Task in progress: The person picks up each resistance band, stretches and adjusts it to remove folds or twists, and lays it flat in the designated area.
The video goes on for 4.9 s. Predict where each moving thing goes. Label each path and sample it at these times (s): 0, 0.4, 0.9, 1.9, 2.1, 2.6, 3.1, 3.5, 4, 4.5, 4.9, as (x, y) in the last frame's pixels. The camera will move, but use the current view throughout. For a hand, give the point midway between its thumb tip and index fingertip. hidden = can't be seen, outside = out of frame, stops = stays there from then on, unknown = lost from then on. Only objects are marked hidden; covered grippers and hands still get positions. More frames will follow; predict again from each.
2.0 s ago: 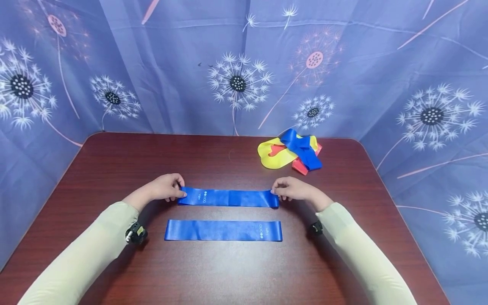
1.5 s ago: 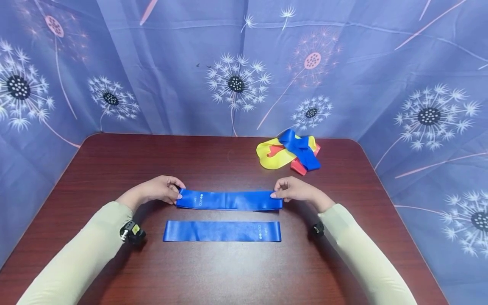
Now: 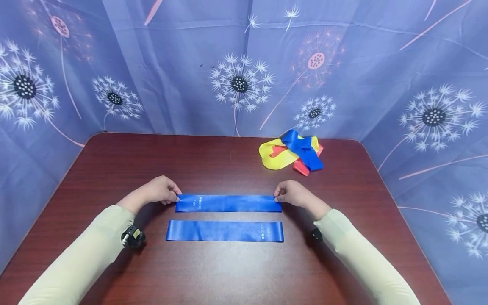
blue resistance band: (230, 203) (228, 205) (227, 209) (226, 214) stops
left hand: (182, 200) (180, 204) (180, 200) (177, 209) (177, 209) (177, 209) (179, 208) (184, 193) (192, 177) (204, 163) (214, 158)
right hand: (278, 199) (278, 200) (277, 206) (277, 210) (277, 211) (276, 210) (277, 208) (280, 190) (295, 168) (311, 153) (314, 149)

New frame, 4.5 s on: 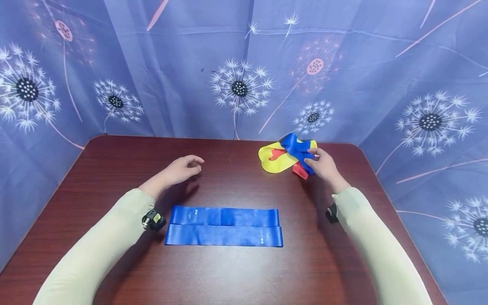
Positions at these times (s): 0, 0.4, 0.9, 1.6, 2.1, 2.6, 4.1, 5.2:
blue resistance band: (300, 150) (300, 150) (299, 150) (298, 150) (298, 149) (298, 149) (274, 152) (264, 163)
left hand: (204, 166) (214, 161) (225, 159) (228, 157) (230, 158) (229, 156) (263, 142) (243, 166)
right hand: (310, 156) (313, 153) (313, 152) (311, 150) (311, 151) (310, 150) (274, 147) (294, 161)

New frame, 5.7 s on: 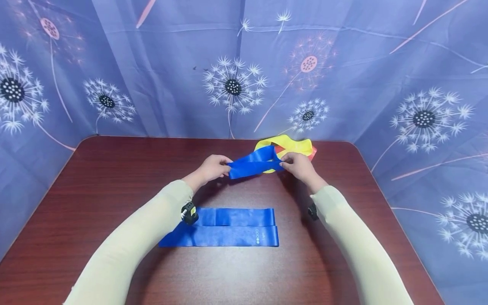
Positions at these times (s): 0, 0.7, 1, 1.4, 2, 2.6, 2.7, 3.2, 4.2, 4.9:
blue resistance band: (255, 164) (238, 182) (234, 183) (237, 183) (238, 185) (230, 180) (228, 179) (231, 176) (228, 187) (230, 184)
left hand: (234, 167) (208, 173) (204, 176) (230, 175) (232, 184) (207, 171) (202, 169) (200, 165) (188, 180) (186, 180)
right hand: (283, 163) (264, 182) (258, 185) (256, 185) (247, 185) (265, 181) (267, 184) (272, 186) (268, 183) (276, 184)

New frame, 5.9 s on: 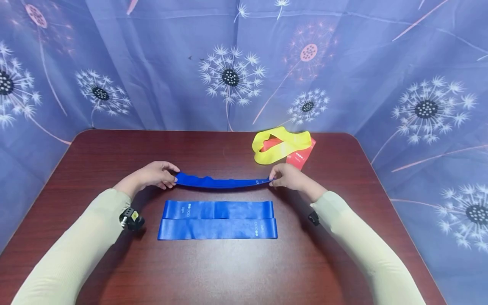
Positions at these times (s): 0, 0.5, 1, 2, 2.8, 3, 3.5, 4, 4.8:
blue resistance band: (223, 183) (224, 184) (224, 185) (221, 185) (220, 189) (219, 191) stops
left hand: (180, 178) (180, 181) (181, 179) (178, 181) (173, 188) stops

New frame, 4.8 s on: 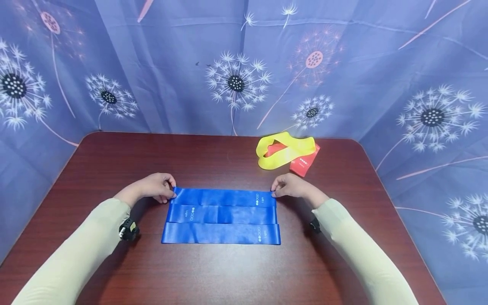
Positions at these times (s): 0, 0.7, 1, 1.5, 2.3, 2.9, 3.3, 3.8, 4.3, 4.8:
yellow resistance band: (286, 153) (286, 153) (286, 153) (286, 153) (286, 153) (286, 153) (286, 153) (286, 151) (278, 147) (265, 150)
left hand: (178, 194) (181, 181) (193, 171) (216, 163) (234, 158) (250, 155) (256, 155) (258, 145) (267, 129) (272, 129)
right hand: (276, 194) (282, 172) (291, 164) (297, 156) (312, 146) (315, 147) (316, 147) (313, 132) (299, 122) (277, 125)

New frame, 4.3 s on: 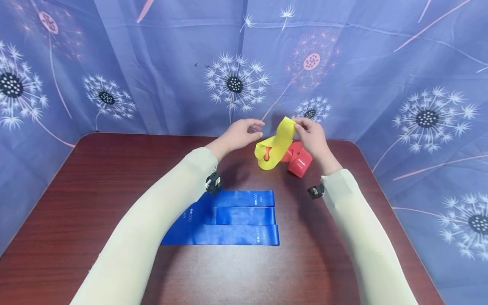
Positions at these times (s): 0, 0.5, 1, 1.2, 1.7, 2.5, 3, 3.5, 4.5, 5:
yellow resistance band: (277, 147) (263, 151) (254, 155) (252, 150) (249, 141) (229, 160) (228, 163) (228, 163) (225, 163) (225, 171)
left hand: (266, 130) (270, 130) (259, 128) (256, 120) (246, 103) (198, 135) (192, 143) (193, 145) (183, 153) (181, 165)
right hand: (297, 123) (275, 126) (264, 137) (262, 153) (255, 161) (263, 170) (264, 166) (267, 166) (272, 166) (271, 167)

